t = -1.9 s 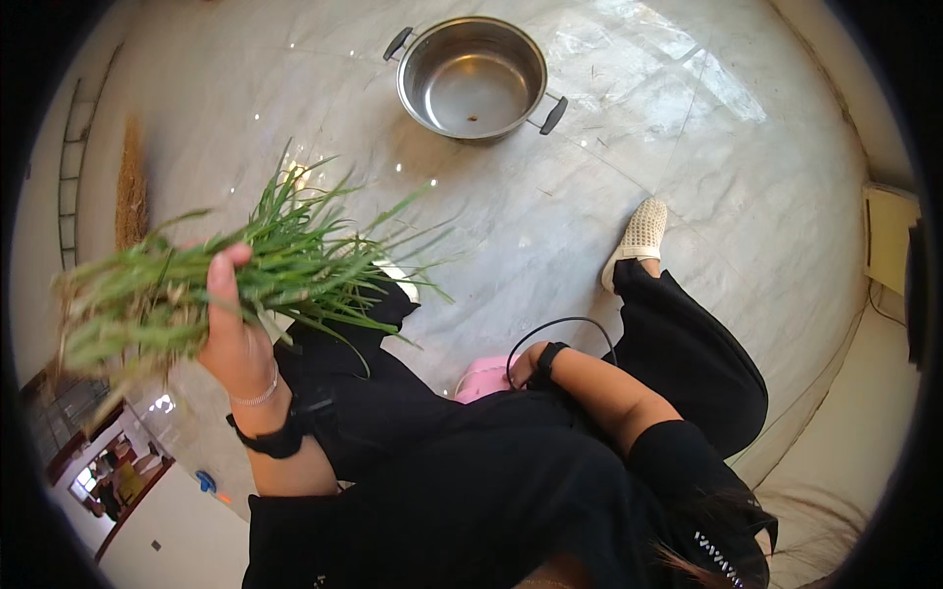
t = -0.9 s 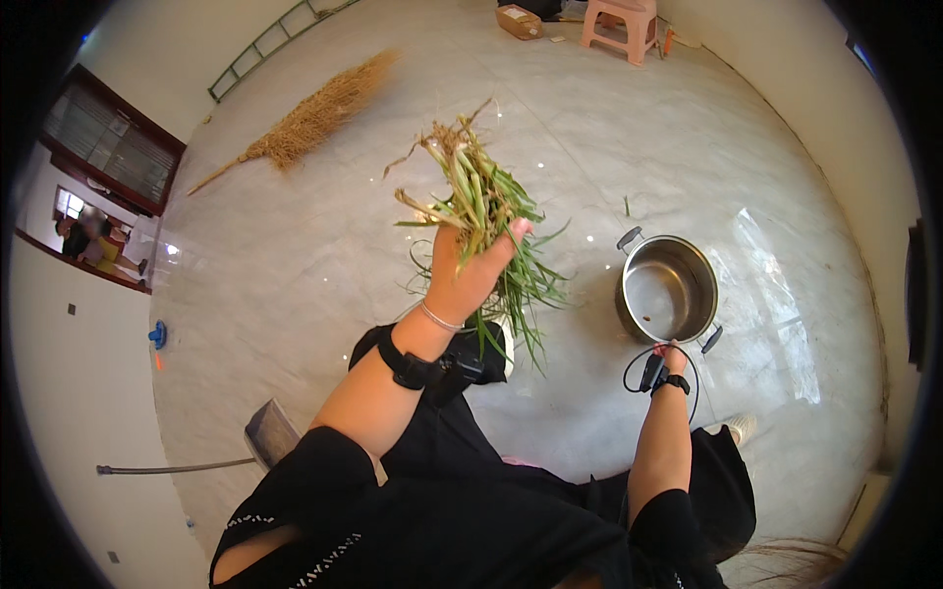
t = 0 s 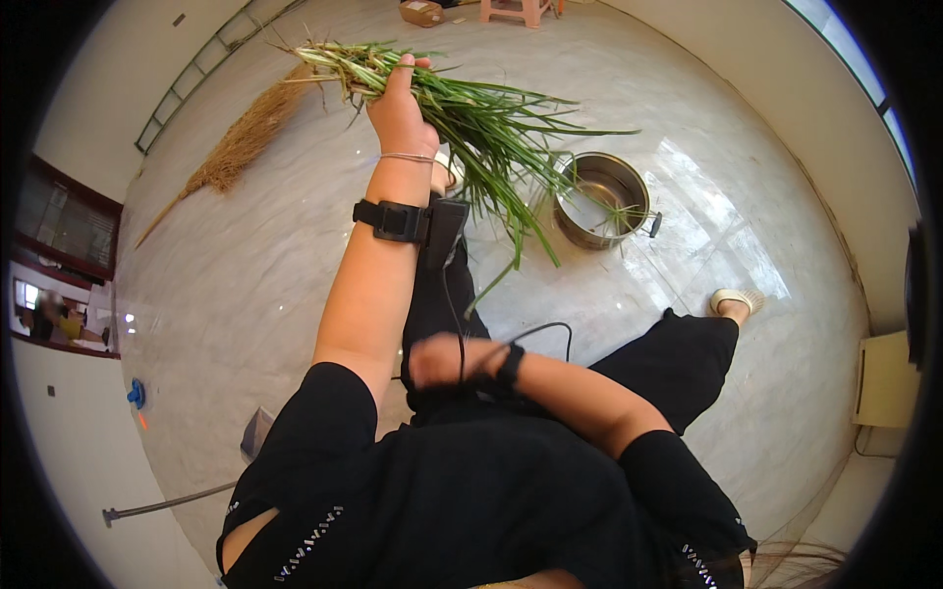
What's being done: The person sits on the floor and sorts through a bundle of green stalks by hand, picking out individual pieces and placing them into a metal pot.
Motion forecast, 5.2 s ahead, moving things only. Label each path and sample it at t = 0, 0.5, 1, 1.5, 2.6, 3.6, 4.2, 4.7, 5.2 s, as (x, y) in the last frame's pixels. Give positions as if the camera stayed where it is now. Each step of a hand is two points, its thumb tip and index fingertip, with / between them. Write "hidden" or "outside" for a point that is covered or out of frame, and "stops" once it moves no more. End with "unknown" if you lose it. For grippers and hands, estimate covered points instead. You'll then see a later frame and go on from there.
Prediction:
bundle of green stalks: (435, 100) (486, 105) (505, 142) (548, 160) (527, 208) (537, 188) (528, 205) stops
thin green stalk: hidden hidden hidden hidden (559, 202) (571, 184) (567, 195) (567, 205) (564, 206)
left hand: (407, 60)/(412, 62) (482, 71)/(488, 73) (518, 115)/(525, 118) (576, 146)/(580, 158) (544, 196)/(552, 208) (561, 181)/(563, 178) (552, 206)/(553, 201) (549, 211)/(547, 205) (548, 211)/(547, 206)
right hand: (425, 382)/(421, 375) (689, 363)/(696, 355) (629, 477)/(629, 467) (721, 129)/(716, 126) (590, 192)/(589, 187) (589, 171)/(590, 177) (586, 186)/(575, 186) (625, 185)/(621, 196) (607, 195)/(608, 177)

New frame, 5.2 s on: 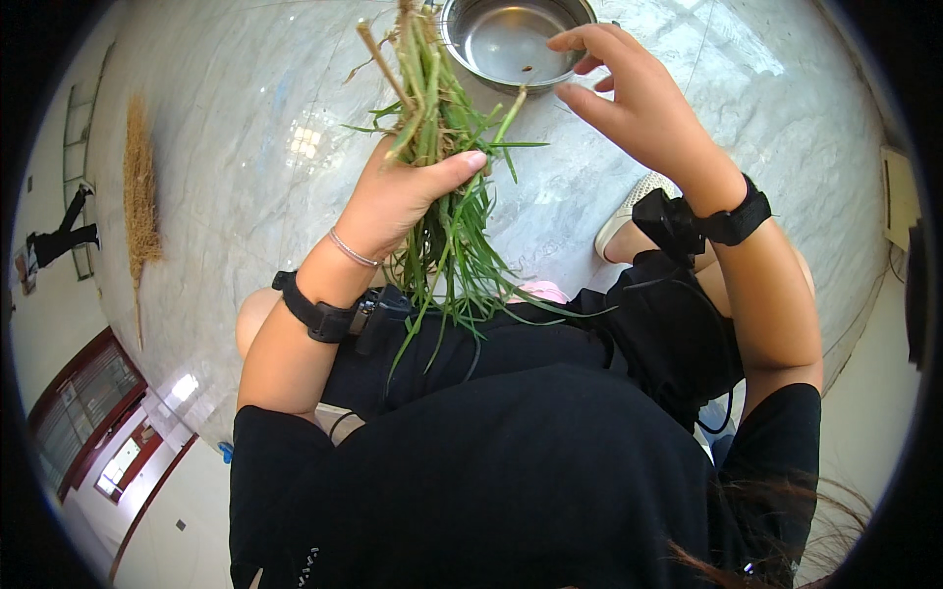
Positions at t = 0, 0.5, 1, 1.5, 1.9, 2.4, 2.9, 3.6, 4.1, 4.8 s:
bundle of green stalks: (442, 169) (464, 170) (460, 170) (448, 164) (451, 165) (447, 162) (442, 151) (416, 152) (420, 147) (460, 152)
thin green stalk: (500, 133) (513, 144) (524, 148) (509, 137) (515, 139) (510, 136) (515, 151) (639, 134) (541, 69) (541, 69)
left hand: (479, 158)/(473, 139) (505, 166)/(497, 152) (499, 165)/(493, 160) (488, 156)/(481, 145) (493, 157)/(489, 138) (487, 155)/(479, 132) (484, 140)/(480, 127) (452, 122)/(445, 123) (455, 114)/(451, 113) (485, 148)/(498, 134)
right hand: (565, 90)/(556, 55) (541, 136)/(548, 141) (546, 100)/(534, 117) (560, 154)/(569, 156) (530, 147)/(524, 151) (588, 136)/(604, 134) (562, 59)/(541, 78) (621, 51)/(614, 66) outside (522, 191)/(520, 179)

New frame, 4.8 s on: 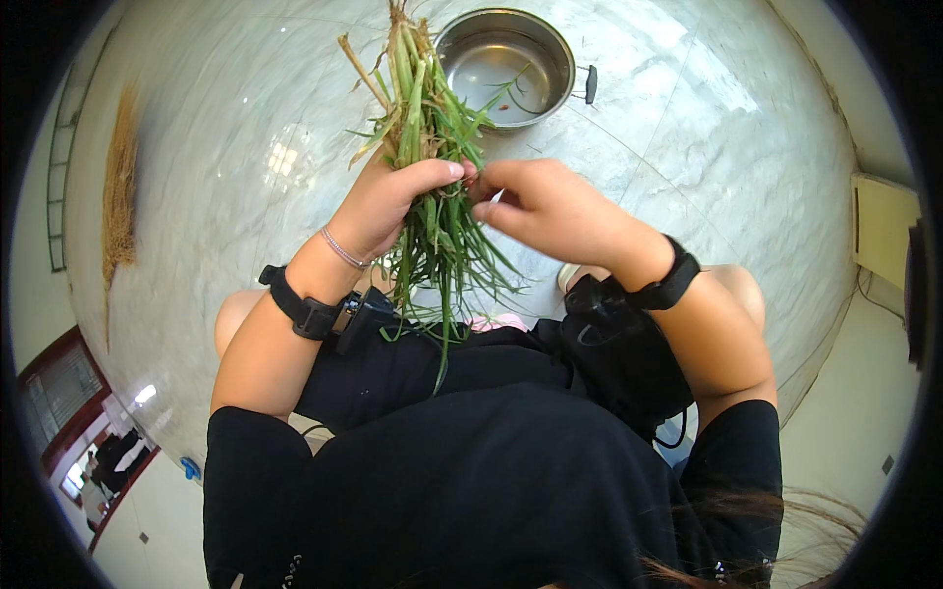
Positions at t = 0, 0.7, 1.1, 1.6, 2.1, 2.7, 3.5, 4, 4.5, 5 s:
bundle of green stalks: (430, 169) (398, 164) (314, 154) (273, 117) (279, 150) (279, 122) (261, 139) (237, 184) (225, 193) (180, 182)
thin green stalk: (508, 91) (508, 91) (503, 84) (492, 78) (564, 157) (556, 148) stops
left hand: (454, 166)/(466, 154) (426, 151)/(433, 144) (329, 155)/(339, 142) (257, 109)/(253, 110) (262, 126)/(264, 102) (258, 110)/(262, 94) (238, 130)/(247, 112) (205, 164)/(216, 134) (189, 185)/(199, 152) (136, 172)/(145, 157)
right hand: (485, 207)/(484, 197) (572, 70)/(570, 75) (526, 60)/(530, 71) (507, 60)/(513, 70) (573, 163)/(586, 145) (481, 193)/(481, 185) (464, 183)/(465, 180) (492, 70)/(494, 59) (460, 182)/(459, 177) (460, 102)/(459, 92)

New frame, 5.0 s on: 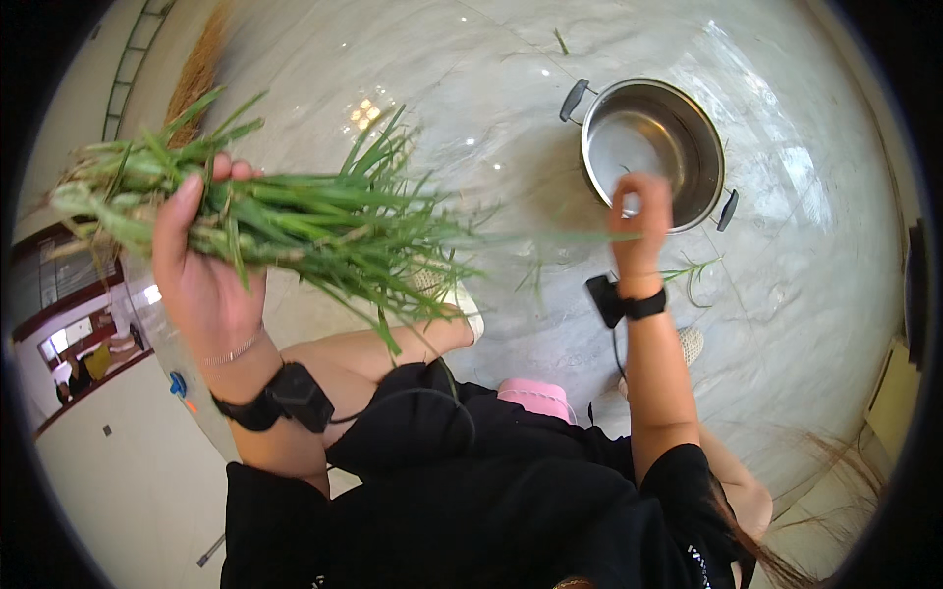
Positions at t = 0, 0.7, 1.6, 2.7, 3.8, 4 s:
bundle of green stalks: (258, 218) (423, 271) (597, 336) (537, 272) (591, 317) (588, 324)
metal pot with black handles: (651, 155) (620, 200) (674, 260) stops
thin green stalk: hidden hidden (657, 274) (682, 281) (648, 266) (638, 279)
left hand: (189, 186)/(208, 159) (454, 265)/(493, 237) (642, 350)/(658, 308) (596, 276)/(584, 238) (638, 337)/(635, 305) (638, 339)/(637, 309)
right hand: (612, 192)/(617, 184) (596, 257)/(593, 238) (681, 340)/(684, 321) (766, 270)/(752, 265) (702, 306)/(705, 266) (689, 306)/(693, 278)

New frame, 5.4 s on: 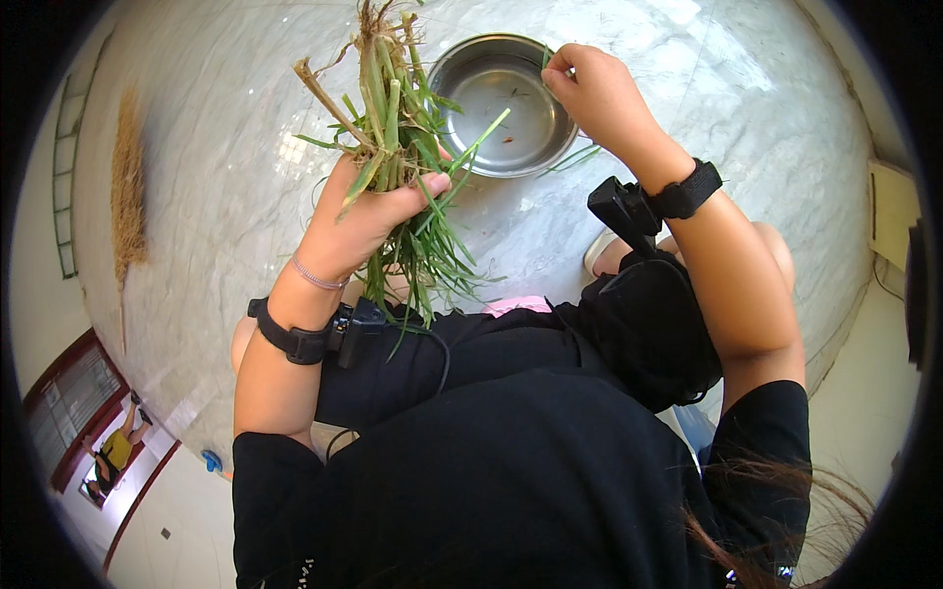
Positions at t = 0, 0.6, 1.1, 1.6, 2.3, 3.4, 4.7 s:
bundle of green stalks: (395, 177) (425, 198) (393, 175) (409, 164) (439, 155) (353, 160) (430, 164)
thin green stalk: (474, 146) (588, 162) (632, 173) (619, 148) hidden hidden hidden
long leafy green stalk: hidden hidden hidden hidden (514, 129) (576, 155) (487, 146)
left hand: (444, 176)/(441, 158) (459, 183)/(456, 161) (420, 171)/(429, 140) (436, 152)/(451, 138) (471, 148)/(486, 120) (363, 103)/(358, 113) (464, 146)/(463, 116)
right hand: (547, 76)/(552, 73) (495, 138)/(480, 154) (652, 143)/(646, 156) (657, 69)/(641, 77) (509, 122)/(527, 117) (576, 162)/(591, 158) (485, 121)/(509, 126)

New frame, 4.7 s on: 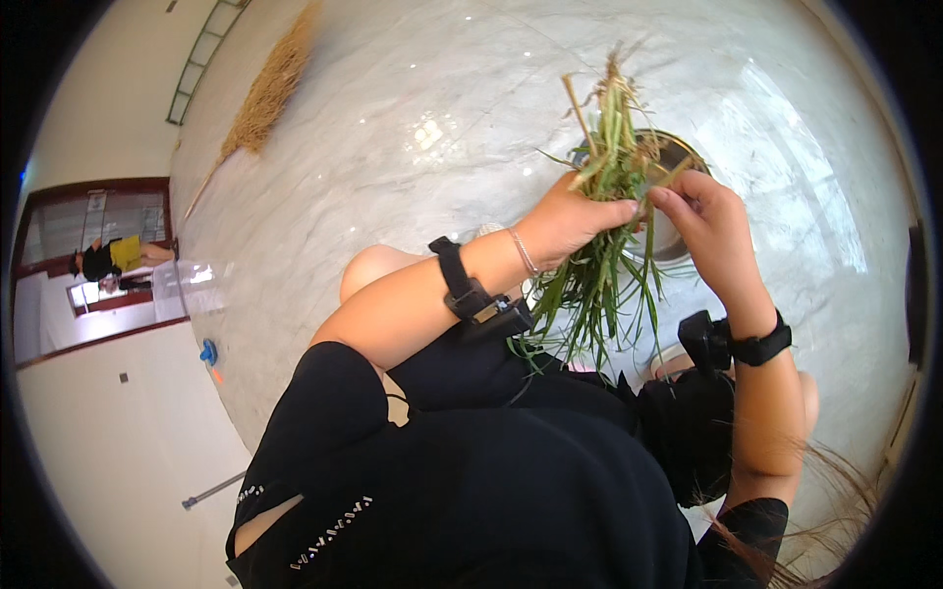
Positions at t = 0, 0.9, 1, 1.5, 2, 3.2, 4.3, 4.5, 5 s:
bundle of green stalks: (607, 206) (575, 199) (579, 200) (596, 217) (596, 214) (594, 199) (586, 184) (534, 158) (545, 167)
long leafy green stalk: (651, 214) (608, 185) (611, 186) (621, 210) (625, 204) (625, 207) (690, 224) (735, 261) (728, 289)
left hand: (638, 205)/(643, 184) (605, 192)/(604, 183) (607, 193)/(606, 184) (627, 221)/(630, 201) (627, 213)/(624, 198) (633, 212)/(630, 191) (626, 172)/(622, 174) (569, 139)/(561, 137) (577, 151)/(571, 155)
right hand: (658, 196)/(671, 207) (718, 171)/(721, 167) (706, 184)/(714, 167) (644, 212)/(644, 202) (703, 159)/(710, 167) (707, 190)/(721, 226) (720, 214)/(709, 228) (779, 243)/(770, 249) (794, 286)/(789, 282)

